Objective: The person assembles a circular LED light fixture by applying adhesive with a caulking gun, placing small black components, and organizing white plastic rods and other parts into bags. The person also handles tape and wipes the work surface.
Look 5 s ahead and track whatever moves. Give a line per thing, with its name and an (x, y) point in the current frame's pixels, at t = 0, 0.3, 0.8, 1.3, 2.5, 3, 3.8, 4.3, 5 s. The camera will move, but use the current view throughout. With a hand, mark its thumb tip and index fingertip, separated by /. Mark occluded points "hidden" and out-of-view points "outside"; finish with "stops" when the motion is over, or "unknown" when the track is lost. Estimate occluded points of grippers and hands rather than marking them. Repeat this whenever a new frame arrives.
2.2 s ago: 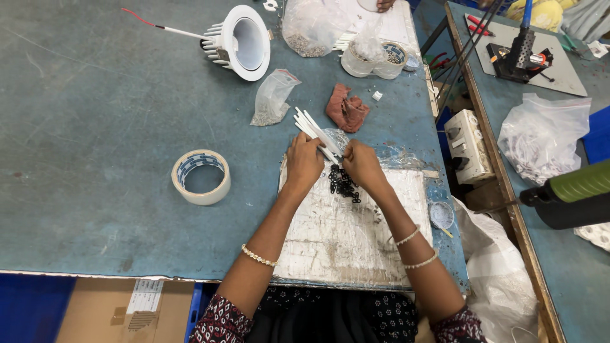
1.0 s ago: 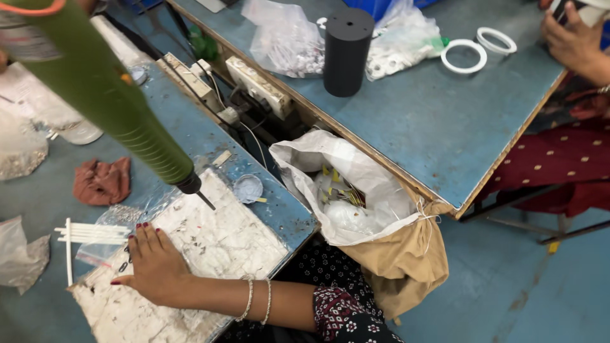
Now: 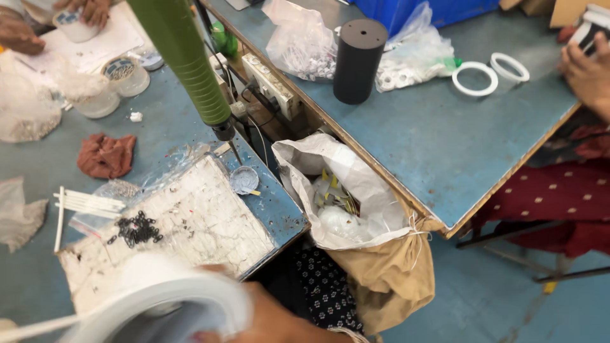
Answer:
white round LED downlight fixture: (162, 310) (394, 228) (464, 124) (459, 82) (466, 124) stops
bundle of whitish plastic bags: (341, 224) (341, 224) (341, 224) (341, 224) (341, 224) (351, 217) (367, 207) (381, 220) (348, 212)
left hand: (161, 325)/(152, 287) (283, 267)/(276, 223) (215, 263)/(211, 248) (222, 261)/(221, 250) (216, 268)/(217, 261) (216, 266)/(217, 259) (233, 260)/(239, 252) (362, 220)/(351, 203) (334, 207)/(329, 214)
right hand: (215, 332)/(202, 275) (410, 240)/(411, 224) (475, 138)/(509, 122) (468, 93)/(508, 74) (371, 243)/(373, 232) (347, 241)/(341, 212) (394, 210)/(389, 184) (443, 221)/(423, 200) (365, 236)/(367, 190)

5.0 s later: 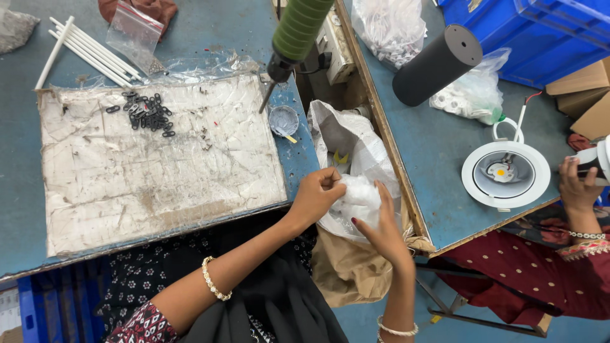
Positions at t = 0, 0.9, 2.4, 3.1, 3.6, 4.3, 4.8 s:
small clear plastic bag: (345, 186) (345, 198) (184, 192) (153, 181) (164, 187) (156, 185) (128, 196)
bundle of whitish plastic bags: (360, 198) (350, 215) (345, 211) stops
left hand: (343, 188)/(335, 191) (346, 191)/(345, 186) (181, 196)/(186, 178) (146, 197)/(153, 172) (129, 189)/(143, 183) (155, 185)/(151, 176) (92, 186)/(95, 185)
right hand: (353, 225)/(374, 186) (347, 214)/(349, 210) (208, 204)/(198, 187) (165, 191)/(169, 179) (180, 172)/(180, 166) (184, 194)/(170, 192) (160, 181)/(149, 175)

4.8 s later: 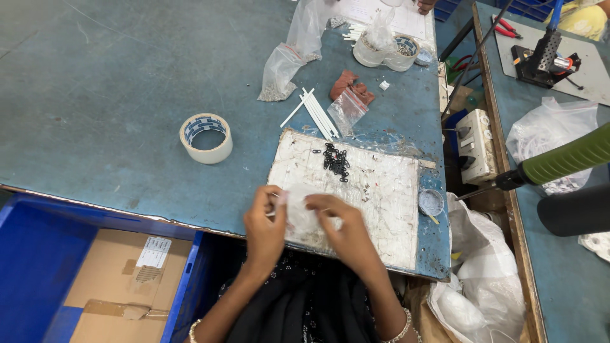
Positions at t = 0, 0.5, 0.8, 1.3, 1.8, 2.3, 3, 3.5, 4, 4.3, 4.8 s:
pile of small black clips: (335, 161) (335, 161) (335, 161) (335, 161) (335, 161) (329, 159) (332, 160) (334, 165) (338, 164) (311, 173) (301, 184)
small clear plastic bag: (299, 212) (295, 207) (298, 213) (293, 214) (293, 210) (294, 199) (298, 198) (294, 176) (310, 178) (318, 186) (308, 192)
left hand: (286, 196)/(286, 196) (272, 194)/(272, 195) (281, 204)/(278, 202) (278, 208)/(275, 204) (279, 203)/(276, 202) (270, 193)/(268, 191) (271, 189)/(271, 187) (268, 169)/(265, 168) (285, 164)/(282, 163) (299, 165)/(295, 165) (289, 169)/(286, 171)
right hand: (323, 210)/(315, 202) (319, 191)/(325, 173) (298, 217)/(302, 194) (297, 213)/(299, 192) (307, 210)/(302, 197) (319, 162)/(331, 146) (326, 183)/(323, 158) (332, 182)/(329, 170) (342, 153)/(341, 149) (315, 169)/(311, 166) (304, 181)/(300, 180)

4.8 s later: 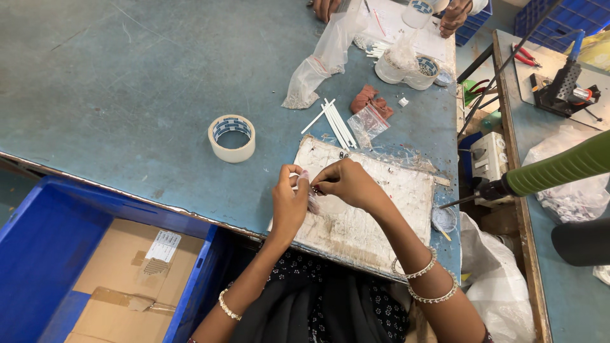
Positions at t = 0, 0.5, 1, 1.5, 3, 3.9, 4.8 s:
pile of small black clips: (316, 190) (317, 191) (303, 183) (302, 183) (309, 185) stops
small clear plastic bag: (322, 198) (320, 198) (304, 189) (306, 189) stops
left hand: (306, 175)/(303, 176) (300, 179)/(300, 181) (283, 186)/(284, 184) (283, 186)/(284, 186) (292, 186)/(289, 182) (286, 184)/(283, 181) (292, 184)/(290, 182)
right hand: (320, 187)/(315, 186) (338, 172)/(327, 170) (326, 175)/(348, 153) (336, 193)/(338, 180) (334, 193)/(347, 172) (351, 239)/(339, 213) (347, 184)/(349, 183)

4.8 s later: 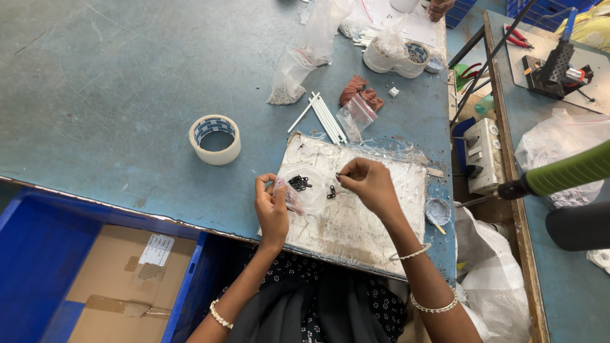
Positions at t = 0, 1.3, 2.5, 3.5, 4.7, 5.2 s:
pile of small black clips: (298, 183) (301, 183) (302, 183) (330, 203) hidden hidden
small clear plastic bag: (301, 189) (304, 189) (305, 189) (319, 203) (360, 234) (347, 219)
left hand: (282, 183)/(280, 181) (283, 183)/(282, 180) (285, 181)/(284, 180) (339, 237)/(347, 186) (344, 245)/(317, 253) (341, 249)/(329, 251)
right hand: (339, 180)/(341, 179) (330, 199)/(331, 192) (331, 196)/(335, 193) (348, 193)/(344, 197) (392, 215)/(388, 206) (375, 232)/(368, 228)

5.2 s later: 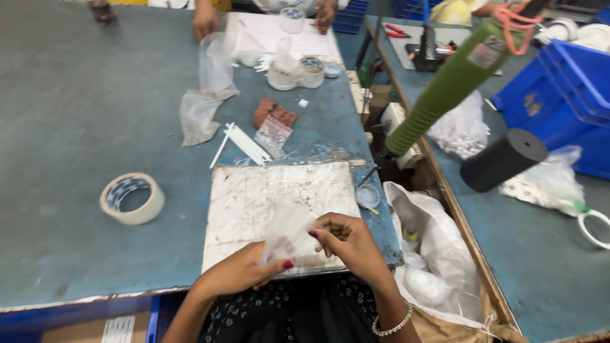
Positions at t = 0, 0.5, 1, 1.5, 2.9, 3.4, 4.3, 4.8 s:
small clear plastic bag: (289, 232) (294, 247) (274, 208) (290, 244) (309, 280) (293, 271) (268, 109) (215, 77)
left hand: (291, 262)/(283, 268) (301, 268)/(308, 255) (291, 214)/(299, 209) (304, 258)/(312, 241) (302, 269)/(300, 252) (298, 288)/(295, 232) (258, 129)/(260, 118) (280, 150)/(284, 145)
right hand: (316, 234)/(311, 233) (327, 233)/(323, 227) (288, 243)/(284, 240) (314, 252)/(306, 247) (319, 268)/(314, 262) (295, 260)/(291, 246) (265, 109)/(265, 105) (207, 86)/(207, 82)

